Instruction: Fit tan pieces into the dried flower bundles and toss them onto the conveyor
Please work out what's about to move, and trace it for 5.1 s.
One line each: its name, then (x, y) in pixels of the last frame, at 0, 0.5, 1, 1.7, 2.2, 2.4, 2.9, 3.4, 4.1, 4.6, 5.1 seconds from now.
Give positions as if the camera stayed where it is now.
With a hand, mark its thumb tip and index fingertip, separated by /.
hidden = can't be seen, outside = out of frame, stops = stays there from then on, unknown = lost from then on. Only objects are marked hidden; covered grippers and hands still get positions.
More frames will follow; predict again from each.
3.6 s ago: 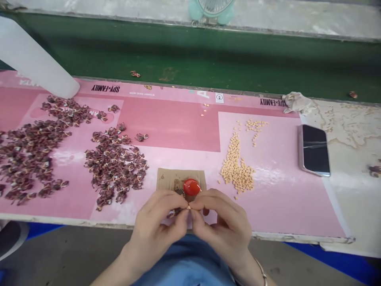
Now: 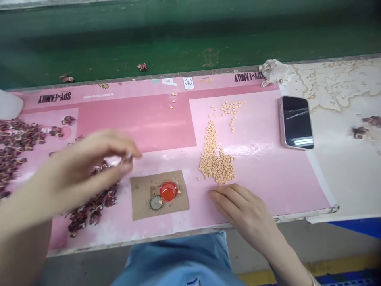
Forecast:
dried flower bundle: (127, 159) (171, 238) (157, 228) (137, 214) (145, 231) (145, 228) hidden hidden (145, 70) stops
dried flower bundle: (67, 79) (67, 79) (67, 79) (67, 79) (67, 79) (67, 79) (67, 79) (67, 79) (141, 77) (113, 184) (150, 240)
small tan piece: hidden hidden (168, 230) (172, 196) (153, 229) (152, 226) hidden hidden hidden hidden hidden
left hand: (131, 158)/(139, 158) (180, 238)/(187, 246) (160, 228)/(167, 235) (138, 217)/(130, 199) (141, 235)/(144, 221) (144, 230)/(147, 218) (128, 145)/(129, 144) (133, 68)/(130, 62) (139, 76)/(137, 76) (120, 189)/(102, 192) (160, 230)/(166, 235)
right hand: (220, 199)/(210, 195) (204, 217)/(197, 231) (173, 226)/(170, 236) (181, 192)/(174, 202) (159, 217)/(152, 233) (159, 226)/(151, 229) (225, 183)/(218, 174) unknown

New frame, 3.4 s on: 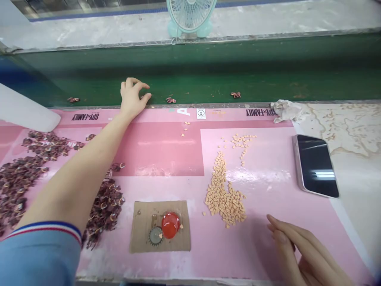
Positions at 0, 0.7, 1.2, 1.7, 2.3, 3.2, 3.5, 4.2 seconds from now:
dried flower bundle: (171, 100) (159, 108) (119, 207) (150, 280) (145, 270) (137, 256) (136, 272) (143, 244)
small tan piece: hidden hidden hidden outside (158, 275) (178, 230) (162, 271) (156, 245)
left hand: (155, 96)/(153, 91) (159, 107)/(157, 106) (125, 214)/(108, 215) (158, 275)/(164, 284) (150, 262)/(156, 278) (138, 262)/(131, 246) (130, 280)/(139, 258) (147, 247)/(142, 237)

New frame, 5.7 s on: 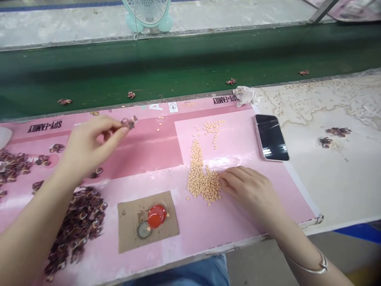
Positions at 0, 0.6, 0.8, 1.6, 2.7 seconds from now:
dried flower bundle: (128, 122) (82, 270) (70, 277) outside (114, 267)
small tan piece: hidden (166, 221) (164, 220) outside (136, 258)
left hand: (130, 126)/(122, 132) (108, 262)/(98, 267) (113, 263)/(106, 267) (136, 266)/(130, 283) (124, 256)/(138, 247)
right hand: (226, 176)/(223, 184) (170, 217)/(167, 226) (169, 218)/(165, 227) (130, 278)/outside (140, 264)/(129, 272)

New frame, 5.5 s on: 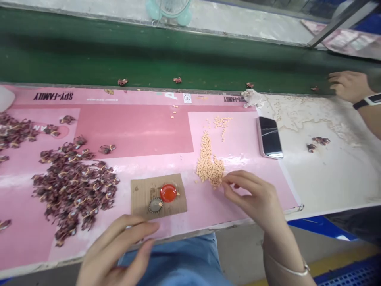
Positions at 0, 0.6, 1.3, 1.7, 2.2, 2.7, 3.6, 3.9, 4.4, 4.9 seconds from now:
dried flower bundle: hidden hidden (148, 216) (161, 213) (167, 217) (169, 216) (161, 112) (157, 63) (203, 75) (203, 75)
dried flower bundle: (122, 82) (122, 82) (122, 82) (122, 82) (122, 82) (122, 82) (122, 82) (122, 82) (235, 72) hidden
small tan piece: hidden (164, 231) (176, 194) (176, 194) (171, 214) (162, 214) hidden hidden hidden hidden
left hand: (151, 238)/(165, 229) (155, 227)/(159, 237) (139, 220)/(140, 199) (145, 219)/(151, 226) (151, 224)/(156, 232) (152, 228)/(159, 228) (146, 95)/(143, 90) (147, 68)/(140, 60) (214, 85)/(212, 83) (225, 90)/(223, 83)
right hand: (222, 181)/(219, 187) (172, 227)/(162, 233) (182, 194)/(175, 198) (181, 194)/(176, 200) (177, 207)/(171, 218) (171, 216)/(162, 217) (233, 184)/(221, 182) unknown

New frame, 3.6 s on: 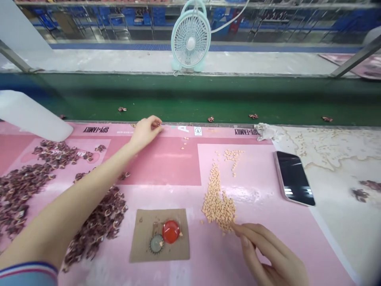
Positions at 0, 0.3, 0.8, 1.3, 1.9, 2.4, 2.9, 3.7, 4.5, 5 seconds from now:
dried flower bundle: (172, 154) (171, 113) (207, 123) stops
dried flower bundle: (211, 119) (211, 119) (220, 119) hidden hidden hidden hidden hidden hidden hidden
dried flower bundle: (122, 110) (122, 110) (122, 110) (122, 110) (121, 137) (120, 163) hidden hidden hidden hidden
dried flower bundle: (63, 118) (63, 118) (63, 118) (63, 118) (63, 118) (63, 118) (63, 118) (63, 118) (141, 116) (141, 149)
small tan piece: hidden hidden hidden hidden hidden hidden (206, 242) (162, 266) (182, 236) (175, 236)
left hand: (162, 129)/(160, 125) (165, 108)/(160, 102) (224, 119)/(223, 117) (236, 124)/(234, 117) (153, 107)/(152, 107) (117, 167)/(124, 167) (145, 240)/(157, 238) (154, 261)/(159, 274) (140, 112)/(137, 118) unknown

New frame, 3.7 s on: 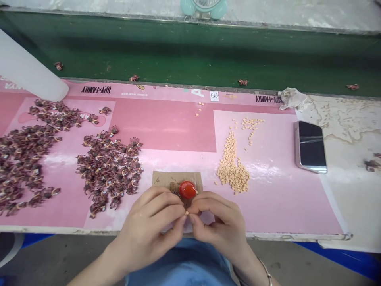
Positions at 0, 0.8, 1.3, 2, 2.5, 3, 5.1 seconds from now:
dried flower bundle: (135, 78) (149, 72) (155, 111) (169, 217) (171, 201) (174, 73) (218, 90)
small tan piece: (187, 213) (202, 192) (194, 192) (183, 221) (177, 203) hidden hidden
left hand: (179, 209)/(184, 219) (149, 62)/(143, 75) unknown
right hand: (190, 206)/(190, 217) (211, 189)/(206, 195) (200, 193)/(195, 195) (191, 220)/(180, 223) (226, 201)/(214, 194) (251, 190)/(249, 191) (243, 199)/(238, 197)

